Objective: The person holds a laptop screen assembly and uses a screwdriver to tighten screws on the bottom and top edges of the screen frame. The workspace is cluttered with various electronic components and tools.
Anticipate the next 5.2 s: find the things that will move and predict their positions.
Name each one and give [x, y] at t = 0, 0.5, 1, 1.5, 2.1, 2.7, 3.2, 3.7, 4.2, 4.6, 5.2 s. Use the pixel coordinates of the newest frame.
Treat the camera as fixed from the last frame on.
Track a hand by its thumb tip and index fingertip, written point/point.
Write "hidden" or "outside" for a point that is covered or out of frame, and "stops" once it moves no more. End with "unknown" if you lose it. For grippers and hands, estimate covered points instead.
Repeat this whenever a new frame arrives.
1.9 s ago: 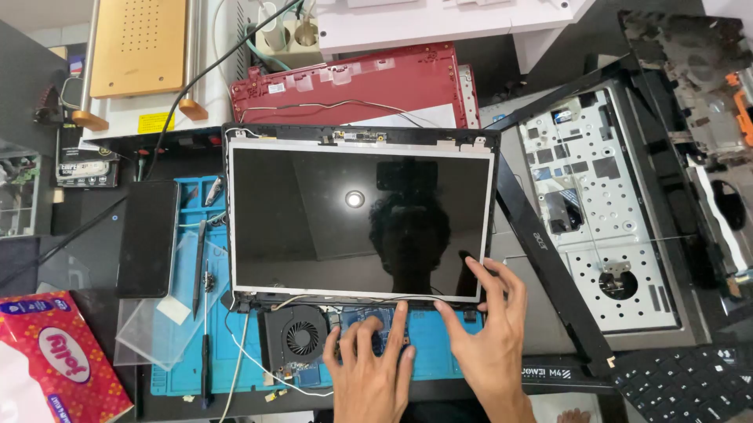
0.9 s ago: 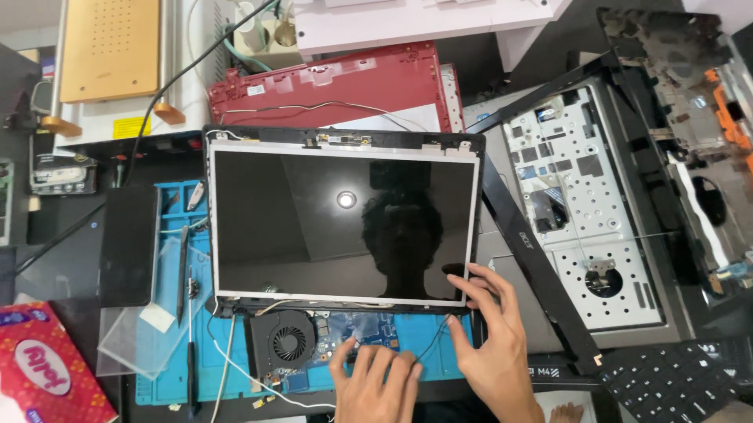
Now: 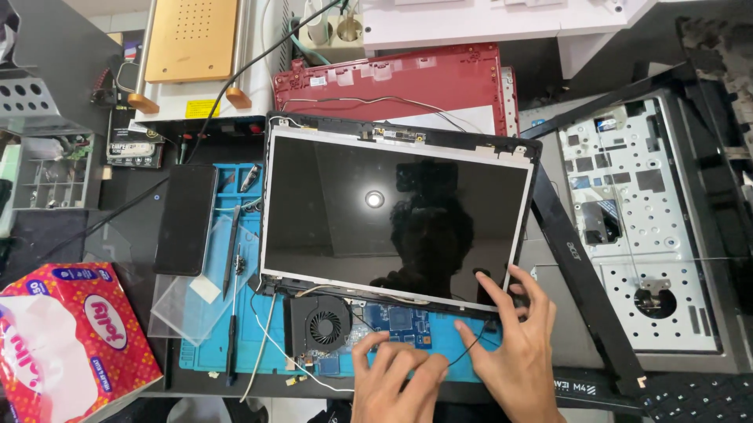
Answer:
left hand: [440, 376]/[442, 364] [461, 402]/[455, 415] [336, 388]/[322, 387] [309, 333]/[299, 307] [291, 239]/[259, 210] [295, 235]/[260, 207] [294, 234]/[261, 212] [295, 236]/[264, 214] [291, 236]/[255, 219] [284, 235]/[255, 226] [257, 240]/[251, 222]
right hand: [460, 324]/[480, 276] [456, 320]/[486, 272] [481, 321]/[500, 265] [500, 284]/[532, 241] [507, 264]/[520, 241] [513, 270]/[532, 237] [512, 276]/[531, 237] [504, 272]/[526, 234] [500, 266]/[524, 232] [517, 253]/[530, 230] [511, 277]/[533, 203]

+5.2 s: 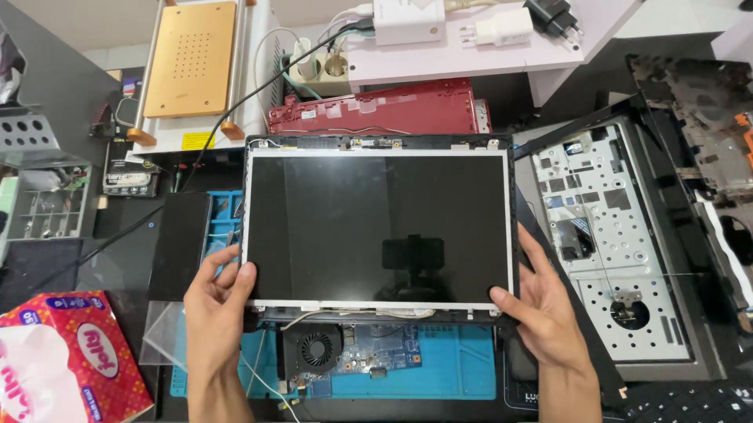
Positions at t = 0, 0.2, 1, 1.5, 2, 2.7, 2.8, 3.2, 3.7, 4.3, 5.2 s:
laptop screen assembly: [379, 229] [376, 224] [378, 221] [374, 214] [369, 211] [367, 198] [372, 194] [373, 189] [383, 185] [376, 195] [373, 200]
left hand: [249, 267]/[243, 250] [245, 265]/[241, 246] [248, 268]/[244, 251] [250, 269]/[246, 251] [254, 262]/[247, 246] [250, 248]/[240, 233] [252, 244]/[241, 230] [259, 240]/[249, 226] [258, 236]/[247, 220] [258, 246]/[250, 232] [260, 247]/[253, 232]
right hand: [492, 295]/[508, 225] [492, 287]/[505, 220] [496, 273]/[502, 221] [493, 268]/[503, 218] [491, 257]/[500, 213] [490, 252]/[511, 210] [492, 248]/[514, 207] [488, 241]/[511, 201] [491, 238]/[515, 198] [484, 240]/[507, 200] [483, 241]/[500, 209]

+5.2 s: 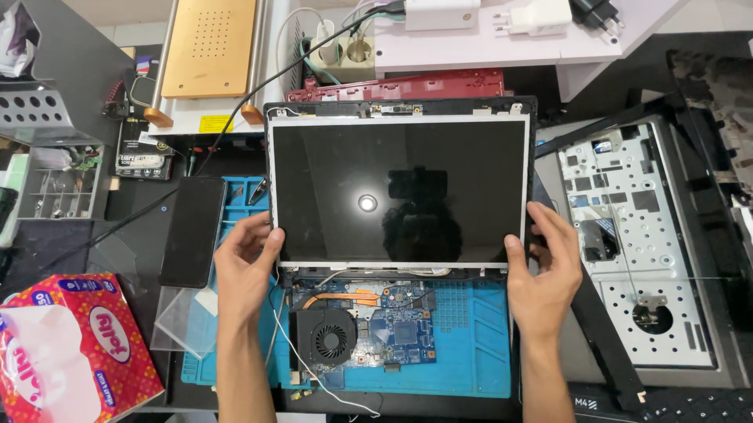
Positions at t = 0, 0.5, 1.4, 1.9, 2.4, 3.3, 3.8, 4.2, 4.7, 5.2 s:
laptop screen assembly: [399, 192] [407, 205] [408, 207] [406, 210] [406, 211] [405, 214] [406, 213] [405, 235] stops
left hand: [282, 234]/[275, 217] [283, 232]/[277, 222] [278, 233]/[277, 227] [271, 243]/[276, 239] [250, 275]/[267, 267] [277, 307]/[265, 282] [303, 300]/[292, 294] [289, 293]/[279, 287] stops
right hand: [510, 239]/[530, 206] [450, 274]/[450, 248] [436, 308]/[429, 284] [428, 305]/[408, 266] [416, 308]/[402, 264] [414, 312]/[414, 302] [408, 306]/[402, 297] [353, 312]/[334, 290] [354, 308]/[316, 293] [337, 316]/[310, 291]

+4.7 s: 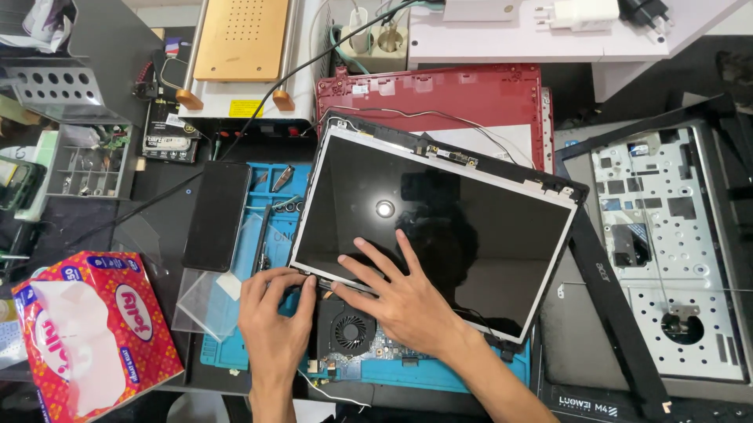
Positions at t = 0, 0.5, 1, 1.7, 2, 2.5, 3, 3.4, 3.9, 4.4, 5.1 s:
right hand: [375, 305]/[338, 289] [358, 313]/[332, 287] [357, 317]/[329, 284] [356, 320]/[327, 283] stops

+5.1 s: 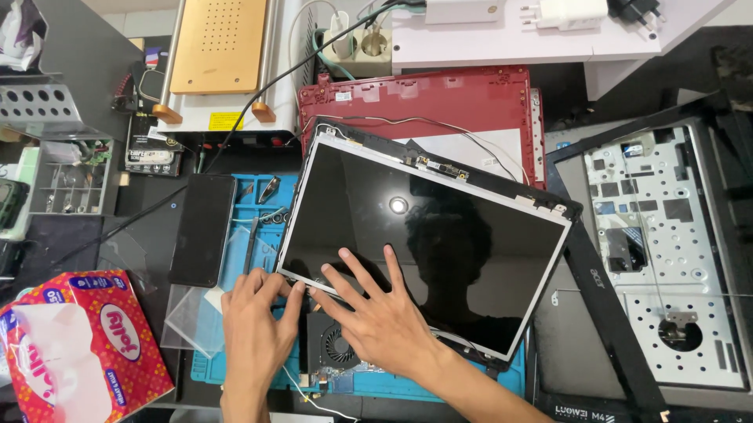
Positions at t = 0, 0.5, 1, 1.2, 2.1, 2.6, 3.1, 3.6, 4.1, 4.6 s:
left hand: [301, 287]/[291, 298] [302, 287]/[290, 300] [278, 313]/[272, 307] [285, 313]/[277, 306] [284, 262]/[273, 243] [285, 253]/[279, 248] [287, 253]/[285, 250] [292, 244]/[286, 249] [293, 244]/[288, 248] [292, 259]/[280, 254]
right hand: [347, 328]/[315, 291] [346, 330]/[317, 292] [345, 329]/[314, 292] [345, 329]/[312, 293] [367, 316]/[332, 284] [375, 312]/[332, 282] [380, 319]/[335, 286] [416, 292]/[408, 273] [563, 241]/[593, 202] [551, 191]/[577, 155]

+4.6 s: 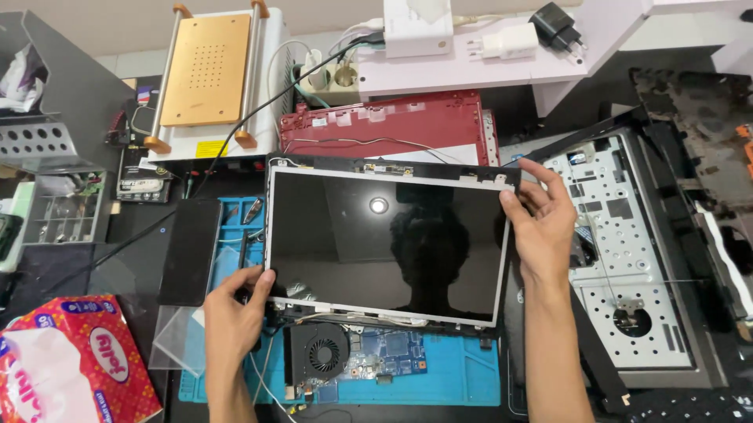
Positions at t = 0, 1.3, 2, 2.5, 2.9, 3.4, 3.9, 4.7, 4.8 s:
left hand: [270, 272]/[259, 268] [273, 278]/[262, 272] [276, 278]/[256, 258] [389, 284]/[365, 236] [398, 282]/[372, 233] stops
right hand: [502, 196]/[521, 163] [510, 184]/[521, 163] [502, 201]/[517, 158] [502, 206]/[523, 162] [549, 264]/[569, 225] [572, 298]/[588, 262] [670, 305]/[649, 272] [628, 295]/[635, 288] [627, 297]/[635, 290]

